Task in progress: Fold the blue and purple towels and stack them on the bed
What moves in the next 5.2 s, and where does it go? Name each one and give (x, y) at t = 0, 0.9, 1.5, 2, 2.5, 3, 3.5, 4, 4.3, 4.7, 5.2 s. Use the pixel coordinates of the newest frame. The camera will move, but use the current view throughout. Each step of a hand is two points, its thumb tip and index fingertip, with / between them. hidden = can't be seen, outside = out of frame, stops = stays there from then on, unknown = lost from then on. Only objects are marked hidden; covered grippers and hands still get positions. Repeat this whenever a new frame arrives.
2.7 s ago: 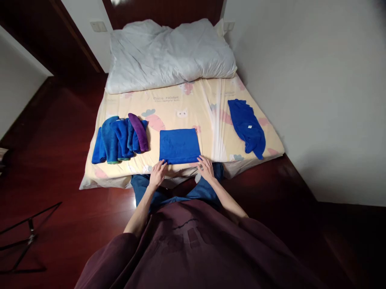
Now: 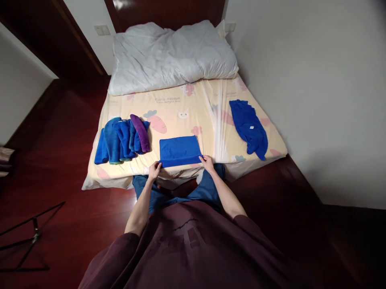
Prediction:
left hand: (161, 162)/(161, 164) (170, 171)/(174, 161) (166, 166)/(171, 159) (162, 168)/(165, 162) (161, 160)/(161, 159) (161, 161)/(161, 160) (161, 163)/(160, 157) (170, 167)/(174, 157) (168, 162)/(173, 155) (166, 167)/(172, 161) (160, 160)/(159, 159)
right hand: (199, 156)/(203, 161) (195, 165)/(191, 158) (196, 161)/(190, 157) (198, 163)/(194, 158) (198, 155)/(197, 154) (197, 155)/(199, 155) (200, 154)/(201, 150) (196, 163)/(190, 156) (197, 160)/(190, 153) (199, 162)/(191, 157) (197, 154)/(198, 155)

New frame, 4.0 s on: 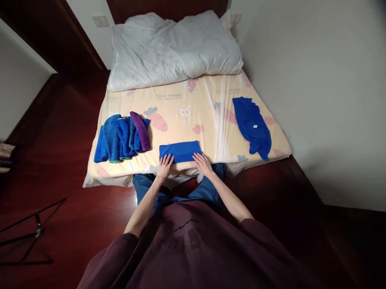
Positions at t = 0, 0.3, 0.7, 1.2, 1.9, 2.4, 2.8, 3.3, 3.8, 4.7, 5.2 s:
blue towel: (180, 152) (180, 152) (180, 156) (180, 155) (179, 155) (179, 155) (181, 154) (180, 157) (180, 155) (131, 149) (134, 151)
left hand: (170, 166)/(175, 157) (169, 161)/(174, 154) (166, 166)/(173, 160) (161, 160)/(160, 158) (160, 156)/(159, 155) (167, 162)/(167, 154) (174, 164)/(174, 154) (165, 161)/(165, 165) (163, 152)/(162, 156) (116, 143)/(116, 139) (122, 147)/(122, 143)
right hand: (197, 163)/(191, 156) (198, 160)/(191, 152) (200, 162)/(192, 157) (198, 154)/(199, 154) (197, 151)/(198, 151) (194, 155)/(194, 150) (191, 157)/(190, 150) (198, 155)/(192, 148) (197, 157)/(193, 152) (133, 162)/(134, 154) (135, 161)/(137, 156)

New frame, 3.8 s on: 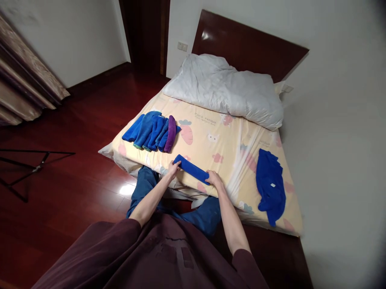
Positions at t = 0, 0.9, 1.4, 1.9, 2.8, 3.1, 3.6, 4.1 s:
blue towel: (192, 169) (159, 142) (159, 145) (159, 146) (160, 140) stops
long blue towel with tag: (271, 185) (271, 185) (271, 185) (271, 185) (271, 185) (271, 185) (271, 185) (270, 177)
left hand: (182, 159)/(178, 161) (158, 132)/(158, 129) (158, 137)/(158, 134) (158, 138)/(157, 135) (159, 178)/(163, 178) (168, 193)/(169, 193) (161, 182)/(162, 180) unknown
right hand: (207, 181)/(205, 174) (154, 153)/(158, 147) (155, 153)/(158, 150) (156, 155)/(158, 152) (190, 183)/(193, 182) (207, 194)/(206, 194) (249, 207)/(248, 206) (267, 196)/(269, 194)

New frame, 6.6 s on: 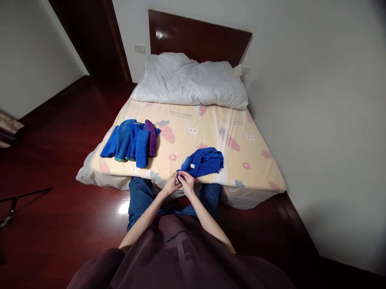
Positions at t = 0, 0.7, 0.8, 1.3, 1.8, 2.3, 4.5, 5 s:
long blue towel with tag: (196, 165) (188, 170) (190, 171) (176, 176) (168, 182) (162, 178) hidden hidden
small blue cloth with tag: (212, 159) (212, 159) (212, 159) (212, 159) (212, 159) (212, 159) (259, 156) (252, 169)
left hand: (180, 183)/(180, 174) (168, 179)/(168, 172) (171, 179)/(171, 171) (155, 178)/(158, 178) (150, 177)/(153, 175) (152, 171)/(154, 169) unknown
right hand: (179, 176)/(178, 172) (178, 171)/(175, 170) (173, 173)/(171, 174) (183, 173)/(179, 169) (173, 182)/(168, 176) (168, 176)/(168, 175) (255, 155)/(257, 151) (196, 162)/(194, 152)

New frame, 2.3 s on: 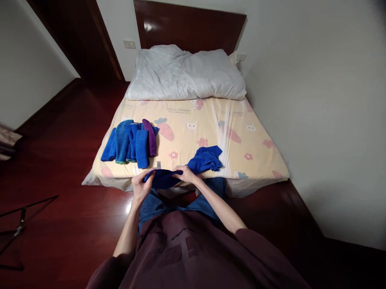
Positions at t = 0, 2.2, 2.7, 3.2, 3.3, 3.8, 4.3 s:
long blue towel with tag: (165, 178) hidden hidden (85, 194) (97, 190) (201, 144) (211, 147)
small blue cloth with tag: (209, 158) (260, 147) (255, 160) stops
right hand: (171, 176)/(170, 175) (257, 146)/(259, 142) (198, 159)/(195, 149) (178, 169)/(177, 170) (190, 167)/(189, 168) (272, 136)/(270, 134) (284, 155)/(284, 152)

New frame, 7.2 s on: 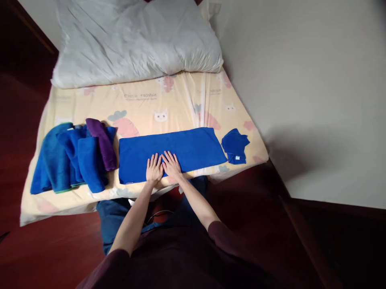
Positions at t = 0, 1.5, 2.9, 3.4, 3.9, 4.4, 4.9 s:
left hand: (163, 166)/(162, 156) (155, 160)/(151, 151) (133, 140)/(123, 135) (133, 144)/(125, 138) (131, 187)/(122, 179) (131, 195)/(121, 186) (134, 203)/(125, 192)
right hand: (163, 164)/(160, 154) (186, 151)/(188, 144) (210, 131)/(211, 124) (209, 137)/(209, 130) (225, 153)/(225, 147) (208, 169)/(212, 162) (182, 184)/(183, 176)

